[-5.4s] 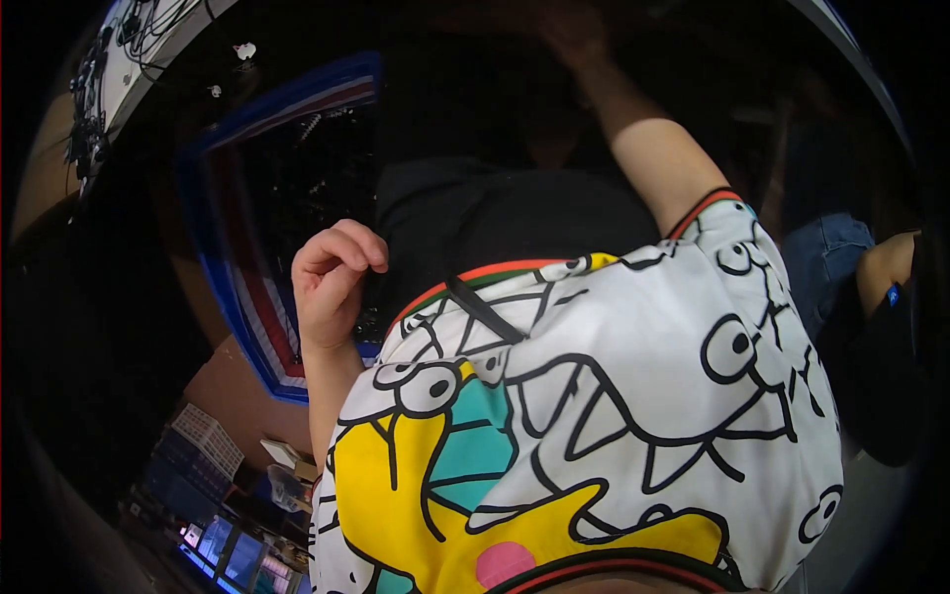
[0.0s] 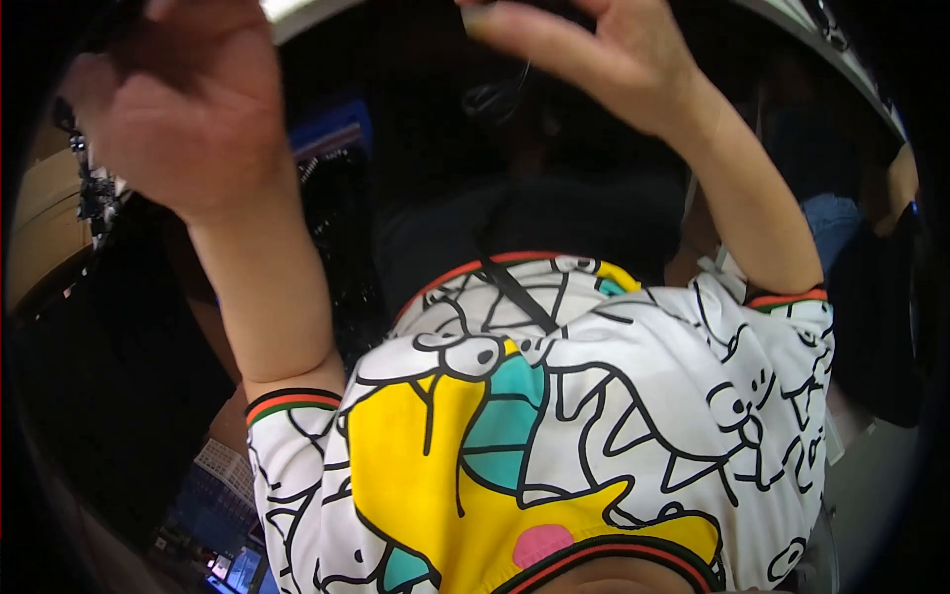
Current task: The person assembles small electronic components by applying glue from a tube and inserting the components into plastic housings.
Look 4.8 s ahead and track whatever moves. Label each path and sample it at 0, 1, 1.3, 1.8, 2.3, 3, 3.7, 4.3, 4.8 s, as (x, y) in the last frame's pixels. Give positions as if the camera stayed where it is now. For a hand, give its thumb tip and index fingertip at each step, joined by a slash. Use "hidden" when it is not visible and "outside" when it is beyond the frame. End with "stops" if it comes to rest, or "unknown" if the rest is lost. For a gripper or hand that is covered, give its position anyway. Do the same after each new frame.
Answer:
black gooseneck lamp with wired LED: hidden outside (440, 16) (466, 20) (476, 48) (478, 97) (488, 97) (468, 39) (434, 31)
right hand: (512, 36)/(497, 15) (527, 35)/(503, 6) outside outside (495, 71)/(496, 80) (495, 86)/(499, 99) (495, 65)/(503, 85) (504, 42)/(482, 23) (463, 25)/(450, 16)

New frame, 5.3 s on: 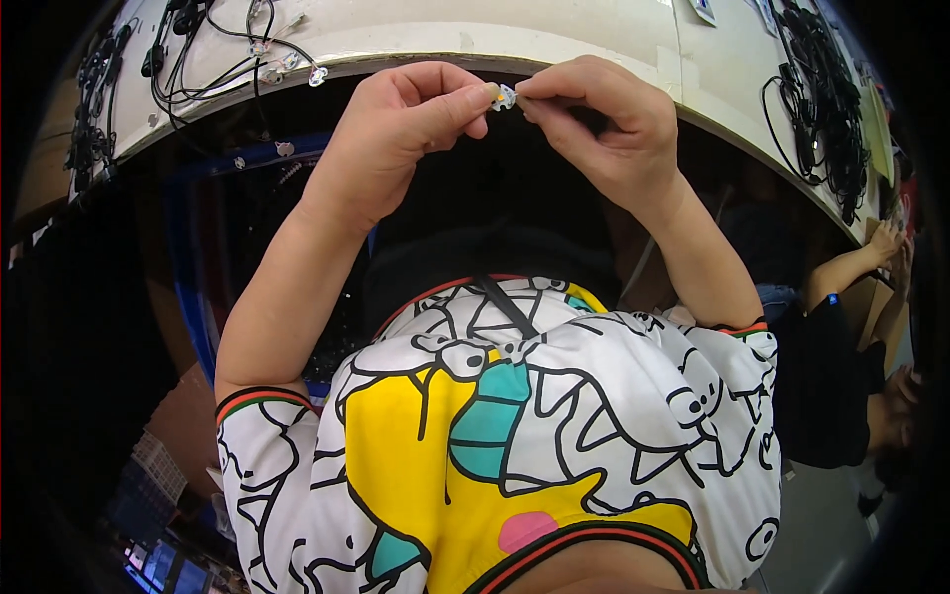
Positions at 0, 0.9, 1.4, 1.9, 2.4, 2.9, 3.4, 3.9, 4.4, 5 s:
black gooseneck lamp with wired LED: (505, 98) (522, 97) (532, 97) (533, 155) (455, 63) (497, 51) (506, 110) (509, 107) (509, 97) (498, 106)
white glue tube: (702, 10) (702, 10) (702, 10) (702, 10) (702, 10) (650, 48) (597, 153) (601, 164) (644, 170) (691, 192)
left hand: (486, 94)/(490, 102) (506, 94)/(516, 104) (506, 91)/(522, 98) (539, 176)/(539, 137) (508, 62)/(503, 63) (569, 71)/(553, 51) (576, 140)/(566, 118) (584, 136)/(569, 123) (581, 140)/(572, 116) (558, 138)/(560, 106)
right hand: (538, 108)/(530, 94) (545, 117)/(541, 107) (537, 122)/(531, 105) (597, 109)/(579, 102) outside outside/(635, 9) (580, 127)/(590, 125) (590, 120)/(588, 128) (626, 98)/(618, 123) (630, 90)/(627, 154)

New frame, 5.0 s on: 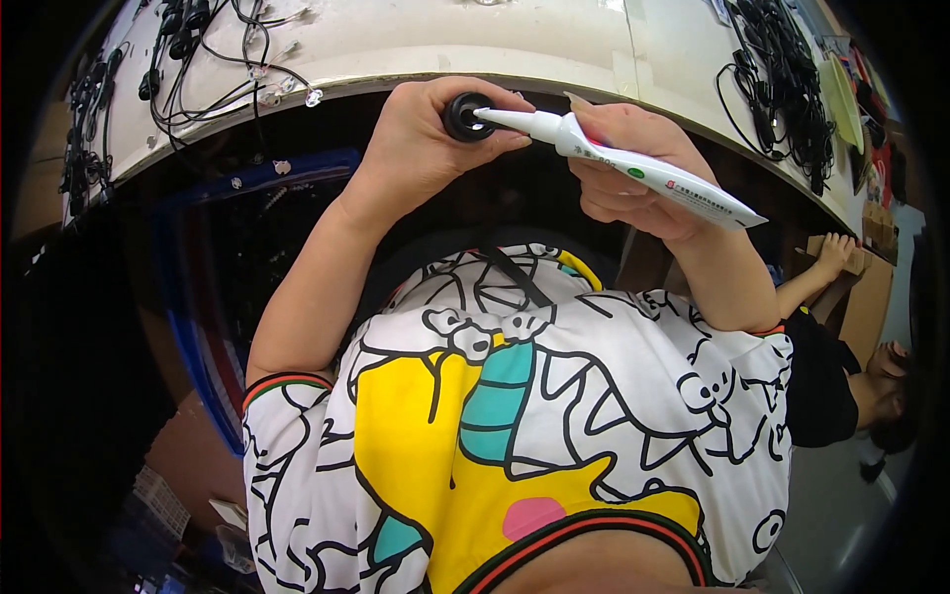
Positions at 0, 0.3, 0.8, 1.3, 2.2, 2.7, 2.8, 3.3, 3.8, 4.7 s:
black gooseneck lamp with wired LED: (469, 117) (481, 127) (470, 80) (499, 45) (489, 69) (505, 131) (505, 136) (507, 133) (430, 33) (491, 51)
white glue tube: (638, 171) (637, 174) (658, 141) outside outside stops
left hand: (523, 141)/(523, 113) (528, 149)/(534, 121) (526, 109)/(513, 75) (528, 75)/(525, 12) (540, 81)/(544, 11) (515, 133)/(547, 117) (516, 132)/(543, 125) (514, 132)/(546, 121) (428, 48)/(461, 17) (506, 63)/(516, 51)
right hand: (580, 92)/(581, 146) (581, 112)/(569, 156) (613, 59)/(593, 93) outside (462, 207)/(456, 208) (488, 175)/(484, 184) (492, 175)/(487, 187) (494, 173)/(490, 182) (559, 53)/(559, 42) (557, 16)/(561, 4)

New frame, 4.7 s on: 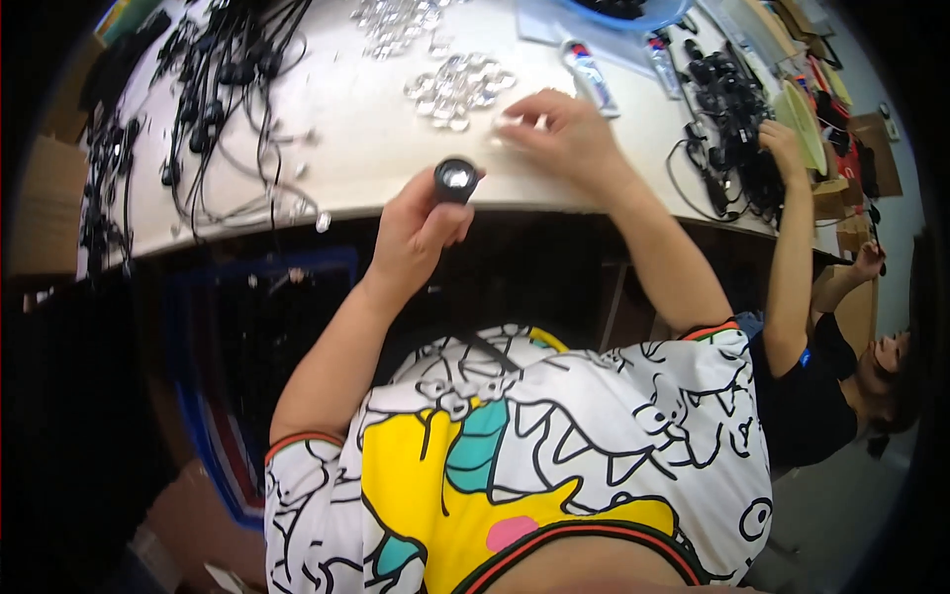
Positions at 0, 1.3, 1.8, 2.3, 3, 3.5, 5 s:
black gooseneck lamp with wired LED: (456, 180) (478, 182) (480, 187) (459, 182) (486, 198) (485, 197) (479, 182)
clear round lens: (502, 126) (482, 174) (484, 180) (463, 173) (496, 184) hidden hidden
black ring cap: hidden hidden outside (513, 120) (501, 186) (510, 183) (507, 177)
left hand: (467, 194)/(477, 173) (486, 211)/(488, 196) (487, 213)/(492, 196) (466, 209)/(475, 182) (499, 220)/(499, 204) (501, 218)/(501, 194) (500, 206)/(495, 182)
right hand: (511, 130)/(514, 116) outside outside/(588, 4) (525, 126)/(526, 111) (517, 202)/(495, 168) (518, 204)/(530, 173) (503, 200)/(511, 161)

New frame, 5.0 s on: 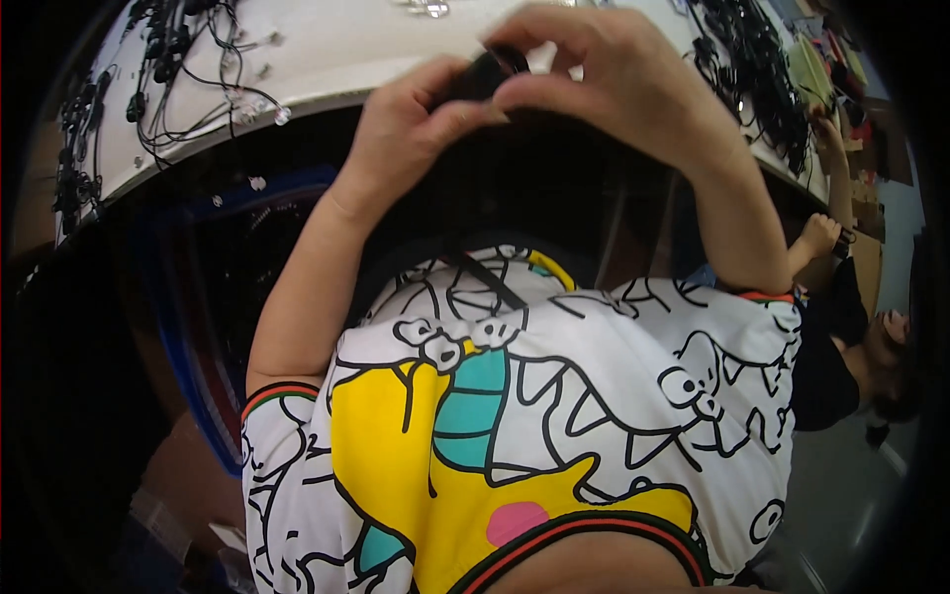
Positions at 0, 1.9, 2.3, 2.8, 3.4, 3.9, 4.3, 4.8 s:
black gooseneck lamp with wired LED: (472, 83) (856, 96) (777, 36) hidden hidden hidden hidden hidden
black gooseneck lamp with wired LED: hidden hidden hidden (141, 53) (162, 35) (119, 47) (66, 193) (131, 165)
left hand: (496, 112)/(493, 86) (408, 50)/(416, 15) (362, 80)/(367, 50) (142, 92)/(138, 79) (174, 26)/(165, 32) unknown

